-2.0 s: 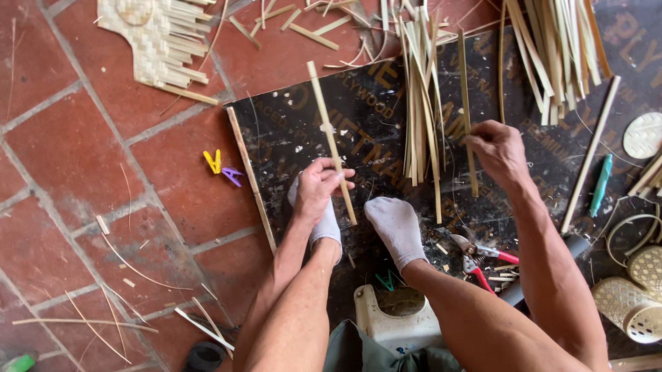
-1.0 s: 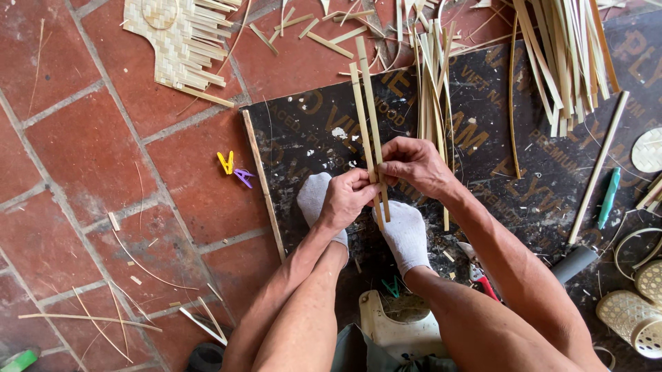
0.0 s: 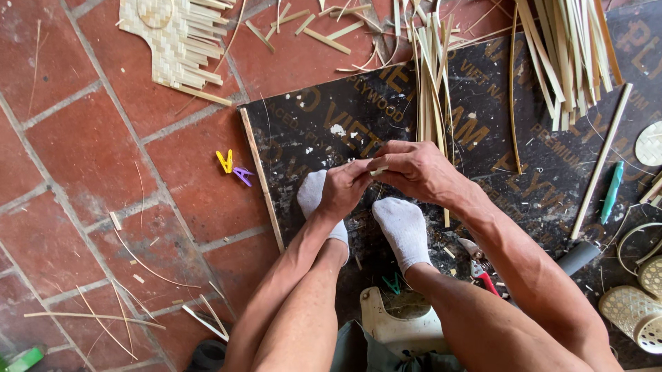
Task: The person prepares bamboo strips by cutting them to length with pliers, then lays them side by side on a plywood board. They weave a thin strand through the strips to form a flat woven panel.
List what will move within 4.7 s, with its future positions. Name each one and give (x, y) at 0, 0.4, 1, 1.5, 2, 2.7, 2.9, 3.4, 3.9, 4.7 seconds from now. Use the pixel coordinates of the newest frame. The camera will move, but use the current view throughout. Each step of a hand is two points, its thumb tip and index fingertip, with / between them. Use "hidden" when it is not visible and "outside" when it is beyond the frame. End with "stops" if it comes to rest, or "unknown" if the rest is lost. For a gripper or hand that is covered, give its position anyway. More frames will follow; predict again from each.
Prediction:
pale flat bamboo strip: (376, 170) (382, 135) (198, 181) (208, 205) (213, 222) (221, 226) (222, 224) (216, 224) (209, 205) (188, 189)
greenish flat bamboo strip: (381, 168) (388, 135) (205, 177) (213, 201) (218, 218) (226, 221) (227, 220) (222, 221) (213, 202) (192, 187)
long brownish bamboo strip: (513, 88) (513, 88) (512, 83) (486, 99) (542, 105) (542, 132) (516, 116) (555, 125) hidden hidden
left hand: (373, 173)/(374, 162) (386, 187)/(389, 178) (235, 210)/(236, 207) (240, 226)/(240, 223) (239, 233)/(239, 232) (244, 235)/(243, 233) (243, 234)/(244, 231) (240, 234)/(240, 232) (232, 224)/(233, 221) (216, 213)/(215, 210)
right hand: (380, 179)/(374, 169) (384, 172)/(381, 170) (499, 141)/(514, 137) (526, 151)/(538, 138) (520, 160)/(515, 162) (503, 175)/(492, 174) (490, 171)/(484, 171) (504, 195)/(506, 182) (382, 222)/(378, 216) (471, 150)/(472, 142)

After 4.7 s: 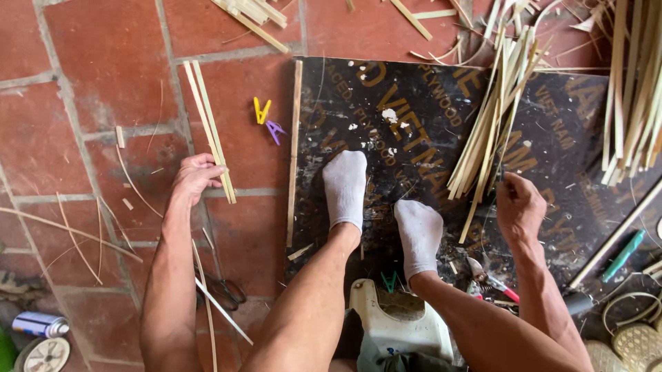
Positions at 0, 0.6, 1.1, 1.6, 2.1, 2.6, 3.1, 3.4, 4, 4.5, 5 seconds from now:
pale flat bamboo strip: (208, 132) (424, 152) (424, 151) (358, 128) (383, 160) (365, 174) (354, 180) (369, 182) stops
greenish flat bamboo strip: (215, 131) (440, 152) (496, 162) (549, 171) stops
long thin bamboo strip: hidden hidden hidden hidden hidden hidden hidden hidden hidden (412, 6) (441, 125)
left hand: (228, 165)/(228, 162) (402, 197)/(404, 194) (392, 194)/(397, 187) (315, 156)/(321, 142) (335, 163)/(344, 158) (334, 173)/(339, 172) (322, 198)/(326, 185) (322, 147)/(327, 138) outside (372, 24)/(381, 19) (319, 177)/(338, 173)
right hand: (503, 182)/(506, 174) (442, 169)/(434, 172) (467, 200)/(462, 194) (543, 202)/(548, 202) (481, 164)/(483, 156) (391, 184)/(387, 177) (397, 182)/(398, 178) (447, 157)/(454, 141) (406, 173)/(414, 155) (426, 128)/(429, 115) (475, 123)/(488, 93)

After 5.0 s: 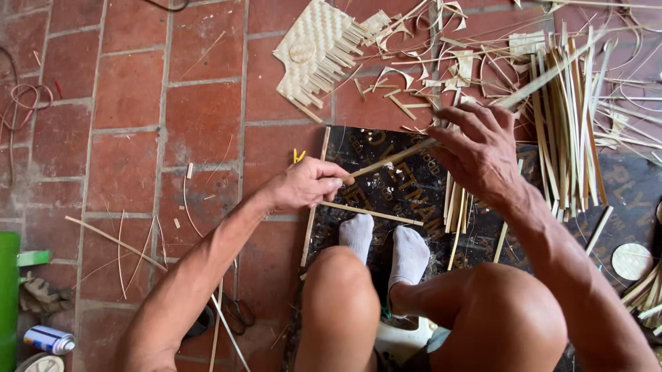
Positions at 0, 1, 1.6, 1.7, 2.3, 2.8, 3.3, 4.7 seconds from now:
long thin bamboo strip: (414, 150) (298, 241) (288, 169) (291, 162) (285, 219) (329, 141) (328, 140) (320, 154)
left hand: (340, 182)/(352, 185) (274, 246)/(282, 245) (281, 247)/(287, 240) (314, 244)/(323, 234) (288, 200)/(295, 197) (337, 189)/(336, 185) (362, 218)/(348, 202) (364, 215)/(339, 196)
right hand: (431, 146)/(435, 131) (405, 184)/(411, 185) (346, 119)/(344, 126) (332, 128)/(328, 131) (342, 183)/(316, 170) (359, 130)/(355, 136) (357, 112)/(354, 119) (341, 119)/(342, 121)

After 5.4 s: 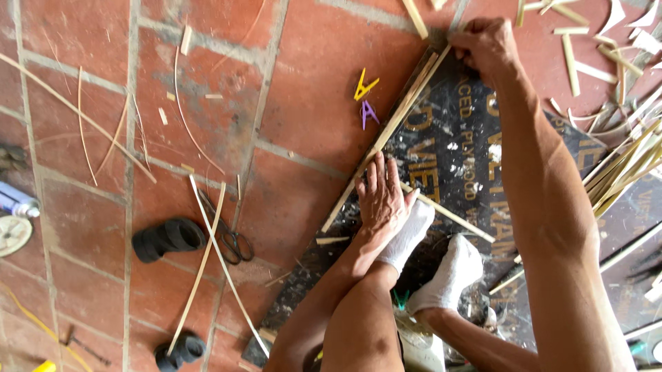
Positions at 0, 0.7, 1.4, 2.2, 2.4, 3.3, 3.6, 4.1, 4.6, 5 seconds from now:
pale flat bamboo strip: (430, 204) (430, 204) (430, 204) (430, 204) (421, 197) (431, 192) (440, 193) (460, 216) (482, 234) (517, 243)
left hand: (416, 193)/(389, 159) (422, 178)/(404, 141) (428, 159)/(411, 123) (409, 215)/(404, 191) (403, 216)/(400, 193) (394, 197)/(389, 169) (395, 194)/(388, 165) (388, 191)/(386, 166) (380, 188)/(381, 166) (375, 194)/(376, 172)
right hand: (449, 33)/(452, 38) (441, 34)/(447, 30) (443, 29)/(449, 34) (493, 236)/(492, 223) (467, 228)/(470, 223) (460, 214)/(458, 208) (463, 207)/(465, 199) (518, 247)/(510, 255) (469, 222)/(474, 221) (514, 251)/(520, 260)

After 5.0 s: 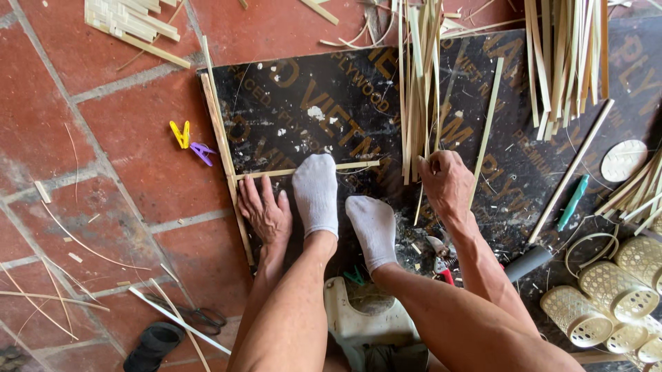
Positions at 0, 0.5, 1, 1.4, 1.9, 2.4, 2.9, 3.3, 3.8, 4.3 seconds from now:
small bundle of bamboo strips: (420, 91) (420, 91) (420, 91) (440, 96) (394, 96) (421, 168) (416, 160) (278, 103) (325, 154) (371, 145)
left hand: (283, 191)/(264, 174) (282, 193)/(263, 176) (280, 197)/(262, 181) (284, 195)/(268, 178) (364, 162)/(350, 136) (473, 173)/(469, 110) (464, 170)/(456, 147) (157, 51)/(205, 72) (236, 93)/(247, 80) (268, 83)/(291, 79)
right hand: (423, 159)/(435, 162) (385, 167)/(400, 132) (479, 139)/(481, 128) (426, 150)/(466, 113) (410, 160)/(415, 132) (383, 134)/(377, 112) (365, 142)/(366, 116) (383, 150)/(402, 100) (326, 167)/(324, 142) (358, 146)/(358, 138)

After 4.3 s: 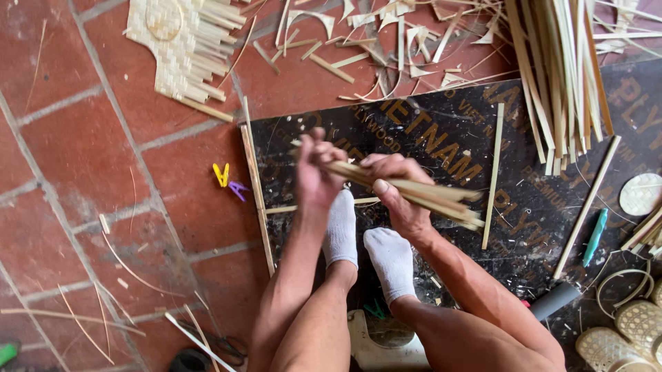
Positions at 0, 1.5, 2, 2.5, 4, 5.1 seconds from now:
small bundle of bamboo strips: (388, 184) (420, 79) (410, 101) stops
flat bamboo strip: hidden hidden (472, 67) (322, 183) (324, 190) (319, 199)
left hand: (298, 132)/(317, 128) (334, 184)/(326, 170) (319, 222)/(298, 205) (322, 216)/(297, 200) (325, 216)/(303, 208) (321, 220)/(300, 202)
right hand: (373, 185)/(374, 179) (457, 98)/(458, 102) (491, 98)/(491, 102) (368, 176)/(360, 171) (361, 180)/(358, 179) (364, 198)/(356, 193)

